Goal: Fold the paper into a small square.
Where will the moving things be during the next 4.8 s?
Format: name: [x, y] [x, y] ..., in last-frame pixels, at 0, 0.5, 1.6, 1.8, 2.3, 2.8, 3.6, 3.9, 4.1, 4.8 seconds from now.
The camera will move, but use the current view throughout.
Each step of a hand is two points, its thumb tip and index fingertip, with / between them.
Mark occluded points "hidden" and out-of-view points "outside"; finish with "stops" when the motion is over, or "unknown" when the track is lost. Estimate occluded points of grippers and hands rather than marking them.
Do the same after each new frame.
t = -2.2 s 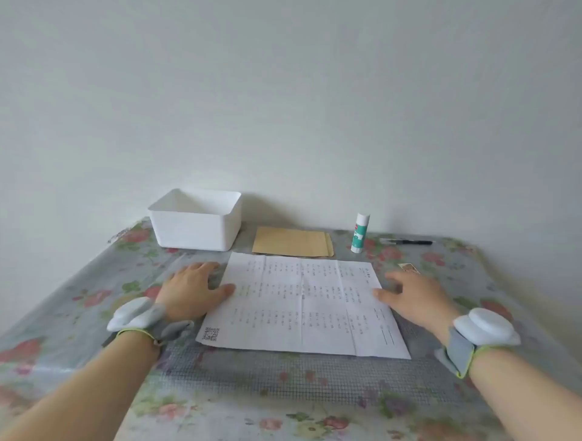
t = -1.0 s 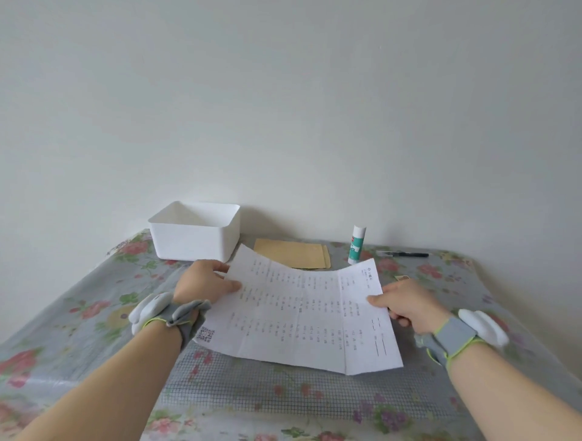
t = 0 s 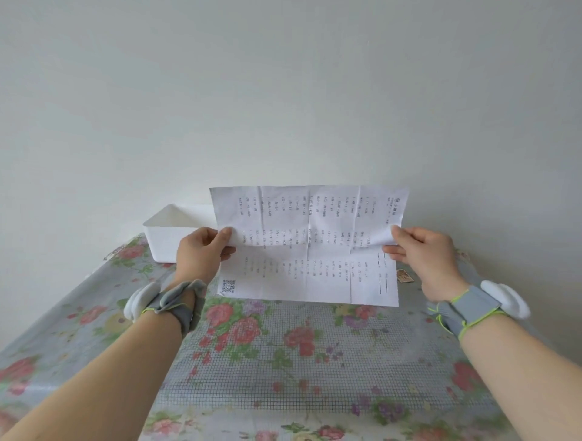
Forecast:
white printed paper sheet: [308, 246] [309, 250] [318, 298] [315, 298] [301, 287] [310, 293] [300, 282] [286, 296] [284, 299] [291, 293]
left hand: [227, 227]/[227, 240] [240, 243]/[226, 242] [260, 294]/[251, 274] [283, 289]/[277, 267] [328, 319]/[318, 284] [303, 287]/[321, 282] [296, 312]/[301, 306] [302, 306]/[292, 283] [290, 325]/[273, 272] [274, 308]/[265, 279]
right hand: [392, 227]/[390, 234] [375, 246]/[380, 255] [396, 298]/[396, 280] [387, 289]/[384, 286] [362, 303]/[370, 281] [355, 281]/[356, 280] [330, 289]/[330, 300] [316, 300]/[334, 319] [310, 310]/[329, 313] [310, 301]/[317, 284]

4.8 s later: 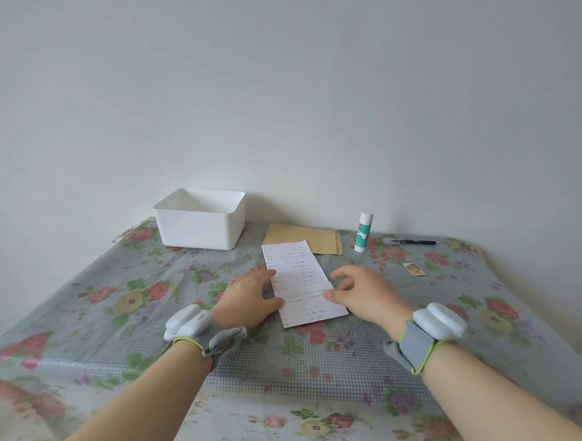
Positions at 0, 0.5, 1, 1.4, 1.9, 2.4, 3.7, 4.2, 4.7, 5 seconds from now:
left hand: [284, 296]/[276, 267] [291, 293]/[301, 293] [278, 297]/[294, 290] [288, 292]/[294, 291] [291, 281]/[285, 291] [290, 287]/[286, 267] [301, 306]/[296, 279] [300, 268]/[284, 273] [289, 278]/[284, 255] [293, 283]/[291, 265]
right hand: [321, 291]/[328, 274] [333, 302]/[328, 291] [363, 307]/[336, 298] [336, 332]/[325, 288] [328, 285]/[346, 301] [327, 289]/[347, 300] [314, 311]/[320, 275] [330, 283]/[328, 279] [325, 281]/[332, 271] [309, 280]/[307, 261]

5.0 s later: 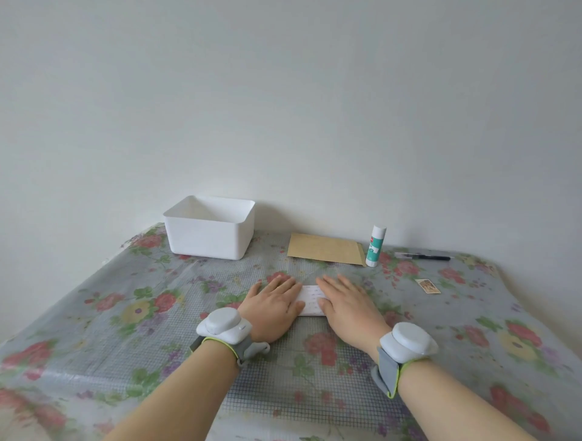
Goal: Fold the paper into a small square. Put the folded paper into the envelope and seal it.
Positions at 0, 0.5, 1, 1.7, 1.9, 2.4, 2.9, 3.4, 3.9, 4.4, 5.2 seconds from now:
white printed paper sheet: [310, 300] [309, 300] [319, 301] [328, 286] [337, 286] [378, 280] [384, 285] [390, 288] [387, 288] stops
brown envelope: [326, 249] [326, 249] [326, 249] [326, 249] [326, 249] [326, 249] [315, 253] [314, 252] [308, 256] [303, 250] [304, 245]
left hand: [303, 297]/[301, 278] [301, 301]/[287, 275] [304, 301]/[294, 263] [295, 254]/[289, 281] [307, 253]/[301, 279] [335, 264]/[327, 246] [324, 273]/[314, 262] [340, 276]/[335, 255] [340, 261]/[339, 264] [333, 251]/[337, 250] [332, 251]/[328, 256]
right hand: [319, 294]/[317, 273] [321, 300]/[324, 278] [340, 304]/[343, 289] [340, 288]/[338, 292] [347, 298]/[348, 298] [386, 284]/[384, 281] [393, 293]/[389, 287] [400, 298]/[410, 270] [398, 297]/[400, 275] stops

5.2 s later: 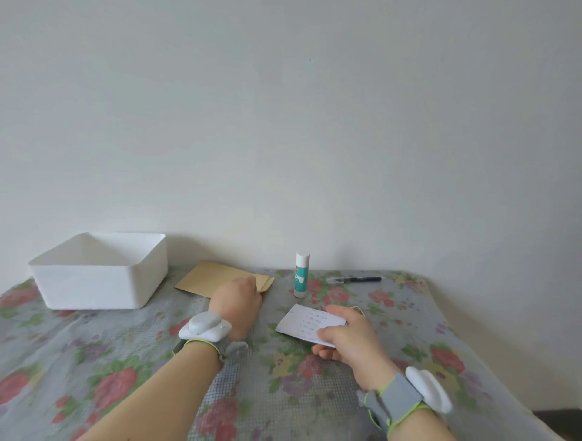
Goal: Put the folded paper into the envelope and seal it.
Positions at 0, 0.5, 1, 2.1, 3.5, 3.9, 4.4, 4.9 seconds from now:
white printed paper sheet: [310, 326] [311, 327] [299, 344] [301, 331] [287, 351] [299, 343] hidden hidden
brown envelope: [224, 281] [225, 296] [223, 324] [195, 353] [221, 346] [234, 337] [237, 338] [225, 334]
left hand: [252, 286]/[250, 291] [233, 299]/[225, 306] [238, 333]/[236, 329] [248, 329]/[248, 338] [269, 342]/[266, 351] [203, 338]/[192, 315] [243, 364]/[239, 320] [248, 339]/[259, 323]
right hand: [321, 332]/[325, 306] [320, 334]/[325, 309] [312, 347]/[312, 328] [309, 333]/[313, 307] [292, 351]/[299, 325] [307, 351]/[312, 327] [284, 343]/[287, 326] [273, 330]/[276, 327]

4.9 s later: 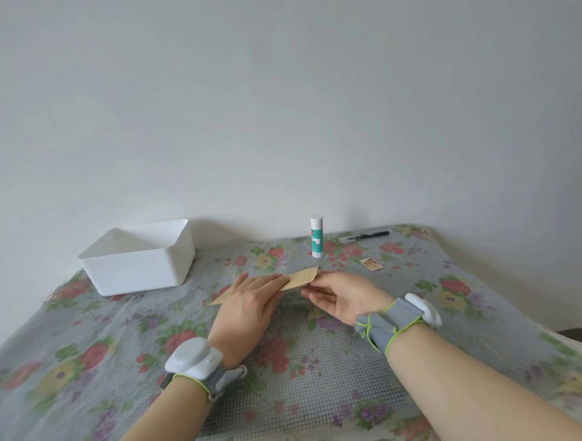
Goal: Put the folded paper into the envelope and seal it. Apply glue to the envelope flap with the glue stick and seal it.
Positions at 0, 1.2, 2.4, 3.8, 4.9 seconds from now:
brown envelope: [266, 287] [245, 271] [265, 304] [258, 307] [258, 307]
green and white glue stick: [316, 238] [316, 238] [316, 238] [301, 255] [271, 288]
white glue stick cap: [316, 223] [316, 223] [316, 223] [284, 248] hidden
left hand: [285, 288]/[290, 278] [262, 234]/[258, 223] [310, 312]/[307, 287] [254, 246]/[247, 233] [247, 253]/[245, 284]
right hand: [304, 282]/[306, 278] [290, 256]/[293, 255] [330, 255]/[325, 247] [308, 269]/[299, 248] [262, 307]/[284, 301]

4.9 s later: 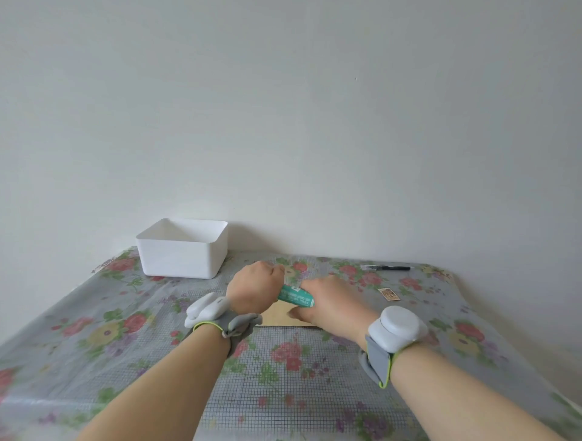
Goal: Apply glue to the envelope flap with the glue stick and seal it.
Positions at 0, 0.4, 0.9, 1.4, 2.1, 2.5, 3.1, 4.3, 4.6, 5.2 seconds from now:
green and white glue stick: [296, 296] [306, 299] [328, 273] [300, 275] [307, 264] [311, 265] [311, 263] [338, 292] [334, 284] [331, 271]
left hand: [280, 260]/[273, 287] [255, 246]/[251, 275] [222, 288]/[215, 275] [293, 253]/[295, 260] [297, 247]/[300, 244] [302, 246]/[307, 244] [302, 244]/[307, 241] [321, 313]/[317, 294] stops
right hand: [286, 309]/[307, 308] [292, 319]/[303, 319] [321, 278]/[327, 287] [296, 289]/[298, 264] [316, 271]/[312, 276] [323, 265]/[312, 283] [323, 268]/[314, 280] [333, 292]/[335, 277] [327, 281]/[331, 270] [328, 272]/[330, 263]

